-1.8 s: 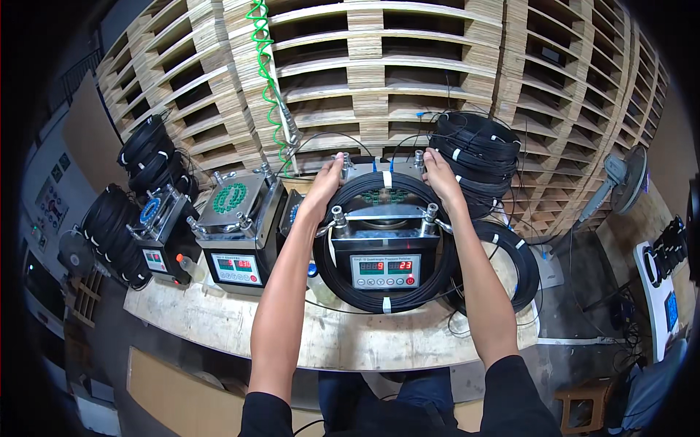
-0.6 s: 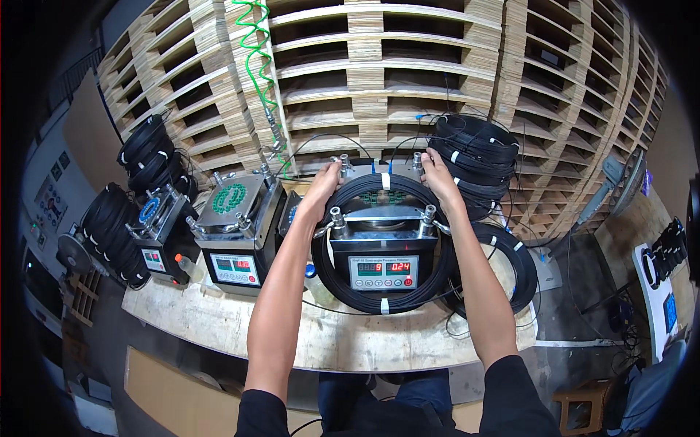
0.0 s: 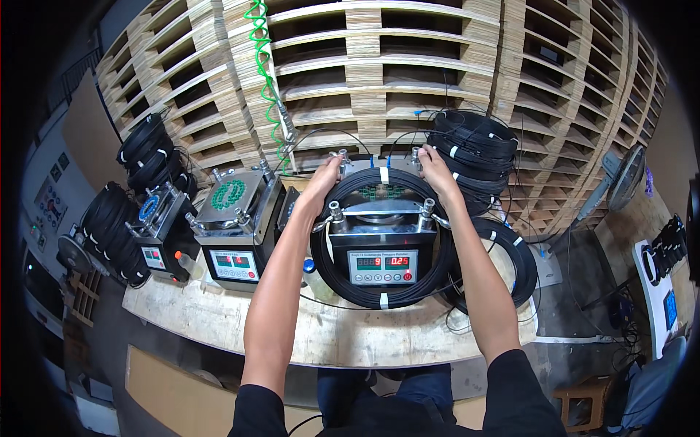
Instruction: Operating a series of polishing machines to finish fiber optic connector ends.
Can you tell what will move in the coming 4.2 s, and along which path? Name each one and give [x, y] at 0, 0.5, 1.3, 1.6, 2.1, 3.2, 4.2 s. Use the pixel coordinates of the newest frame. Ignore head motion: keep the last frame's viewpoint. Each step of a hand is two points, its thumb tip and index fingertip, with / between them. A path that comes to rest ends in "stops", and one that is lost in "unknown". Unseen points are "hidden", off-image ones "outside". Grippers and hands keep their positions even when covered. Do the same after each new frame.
left hand: [340, 157]/[342, 162] [343, 152]/[347, 160] [333, 147]/[338, 158] [324, 144]/[324, 154] [331, 145]/[335, 155] [333, 145]/[329, 154] [334, 144]/[326, 152]
right hand: [417, 149]/[420, 149] [425, 149]/[430, 145] [436, 140]/[432, 143] [441, 135]/[440, 137] [437, 139]/[439, 137] [435, 136]/[432, 137] [431, 140]/[427, 143]

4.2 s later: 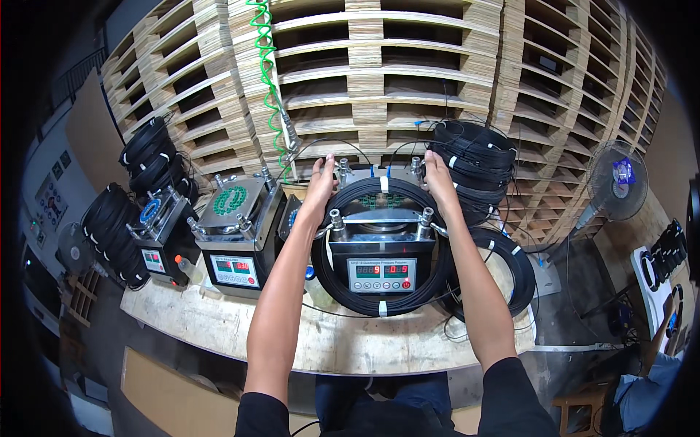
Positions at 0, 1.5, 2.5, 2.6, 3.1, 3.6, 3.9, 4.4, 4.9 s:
black-handled clamp lever: hidden hidden [433, 164] [430, 160] [427, 170] [433, 162] [428, 170] [419, 156] hidden
left hand: [331, 154]/[323, 162] [334, 164]/[331, 169] [336, 163]/[336, 168] [333, 164]/[331, 166] [337, 167]/[333, 166] [338, 174]/[333, 165] [338, 175]/[334, 165] [345, 174]/[325, 160] [344, 163]/[347, 167]
right hand: [426, 150]/[423, 154] [421, 154]/[421, 155] [423, 156]/[426, 155] [419, 153]/[428, 155] [412, 156]/[414, 160] [427, 157]/[428, 151] [423, 159]/[424, 165] [405, 155]/[407, 156] [411, 155]/[414, 155]

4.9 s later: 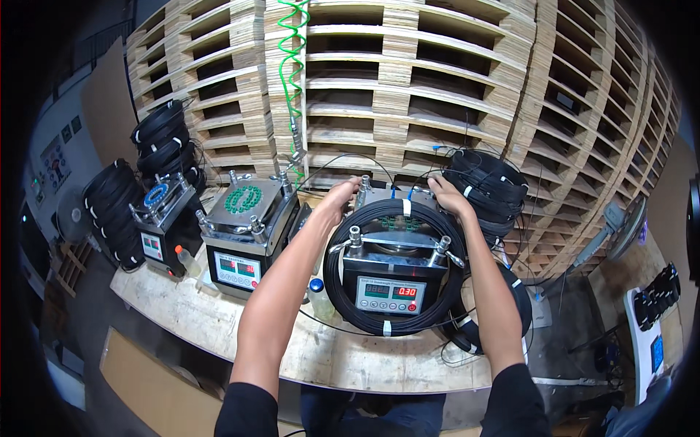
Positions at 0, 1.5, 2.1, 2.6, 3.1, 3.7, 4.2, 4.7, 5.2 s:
metal clamp lever: [340, 247] [340, 247] [336, 244] [336, 246] [357, 246] [363, 240] [363, 240] hidden hidden
metal clamp lever: [455, 260] [455, 260] [455, 260] [455, 260] [455, 260] [451, 254] [451, 258] [453, 260] [430, 263]
left hand: [358, 178]/[360, 182] [353, 158]/[374, 183] [338, 247]/[334, 232] [333, 244]/[327, 248] [365, 257]/[345, 235] [376, 243]/[343, 208] [376, 243]/[340, 211] stops
right hand: [426, 178]/[427, 179] [427, 196]/[434, 180] [427, 196]/[433, 181] [428, 196]/[433, 181] [427, 197]/[433, 182] [449, 242]/[456, 253] [450, 248]/[453, 256] [446, 259]/[462, 247] [426, 264]/[433, 262]

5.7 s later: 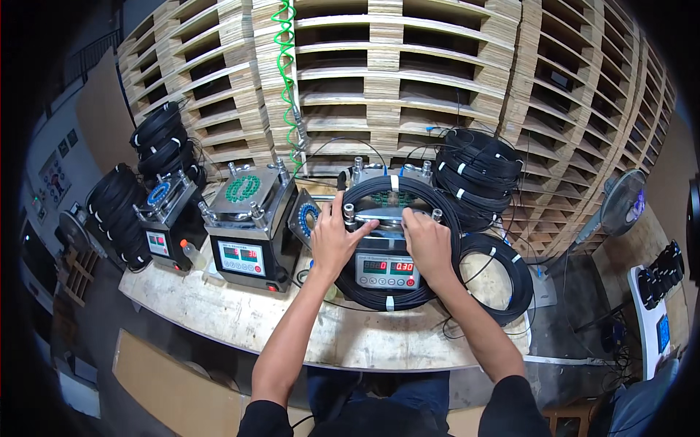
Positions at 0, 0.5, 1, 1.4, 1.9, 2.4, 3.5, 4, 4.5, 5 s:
left hand: [376, 223]/[339, 194] [376, 225]/[341, 195] [375, 224]/[340, 196] [378, 186]/[366, 166] [379, 175]/[379, 174] [383, 146]/[384, 145] [335, 171]/[337, 144] [311, 232]/[313, 200] [327, 231]/[319, 208] [326, 235]/[314, 211]
right hand: [400, 224]/[410, 221] [402, 181]/[406, 173] [405, 178]/[403, 175] [407, 178]/[413, 173] [408, 176]/[413, 175] [408, 171]/[406, 166] [479, 142]/[466, 120] [485, 226]/[472, 194] [453, 228]/[455, 213] [464, 237]/[468, 219]

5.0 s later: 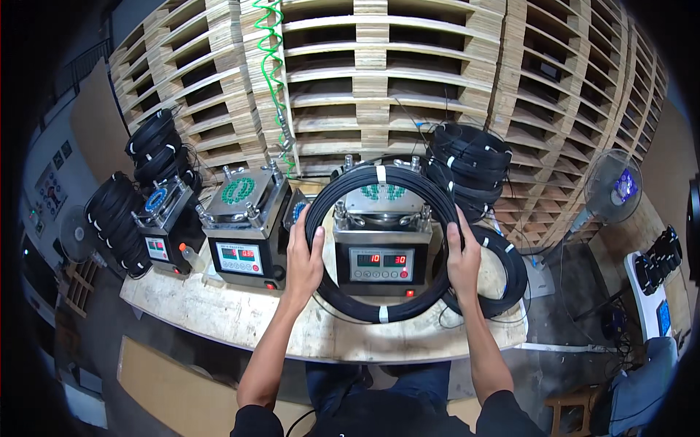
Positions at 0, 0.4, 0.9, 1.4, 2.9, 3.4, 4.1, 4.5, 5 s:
coiled black fiber optic cable: [382, 244] [376, 350] [378, 364] [377, 350] stops
square metal polishing fixture plate: [383, 191] [383, 191] [383, 191] [383, 191] [386, 190] [385, 155] [355, 157] [347, 156] [347, 154]
left hand: [320, 230]/[307, 208] [315, 341]/[309, 323] [329, 339]/[322, 328] [333, 323]/[323, 313] [350, 195]/[354, 190] [348, 168]/[354, 158] [345, 186]/[341, 188] [341, 188]/[337, 195] [301, 151]/[312, 141]
right hand: [453, 227]/[457, 209] [437, 329]/[442, 312] [430, 336]/[434, 330] [428, 332]/[434, 327] [411, 180]/[417, 184] [418, 140]/[418, 145] [359, 121]/[373, 119] [348, 118]/[355, 123] [366, 126]/[357, 122]

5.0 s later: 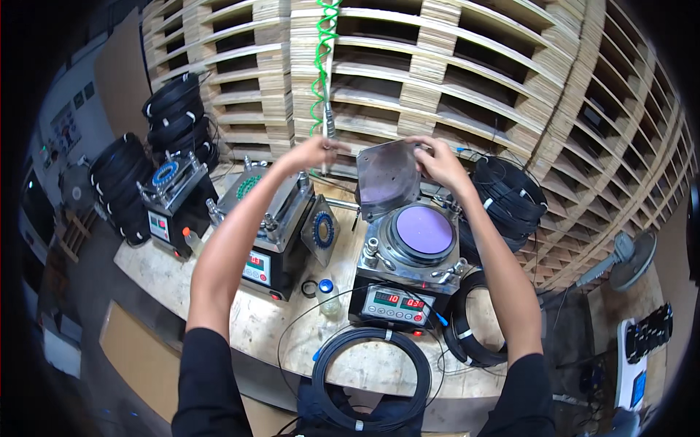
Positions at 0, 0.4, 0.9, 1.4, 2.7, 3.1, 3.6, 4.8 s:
metal spray gun on green hose: [329, 129] [316, 133] [327, 106] [476, 167] [470, 223] [444, 167] [475, 203] [529, 241]
left hand: [337, 159]/[351, 150] [334, 125]/[331, 117] [331, 73]/[340, 75] [456, 132]/[466, 134] [371, 208]/[366, 203] [375, 209]/[371, 203] [373, 209]/[370, 203] [420, 247]/[445, 240]
right hand: [417, 153]/[406, 145] [459, 195]/[443, 181] [456, 162]/[448, 149] [441, 179]/[423, 163] [448, 224]/[437, 215] [427, 176]/[418, 169] [457, 213]/[449, 208] [496, 244]/[488, 235]

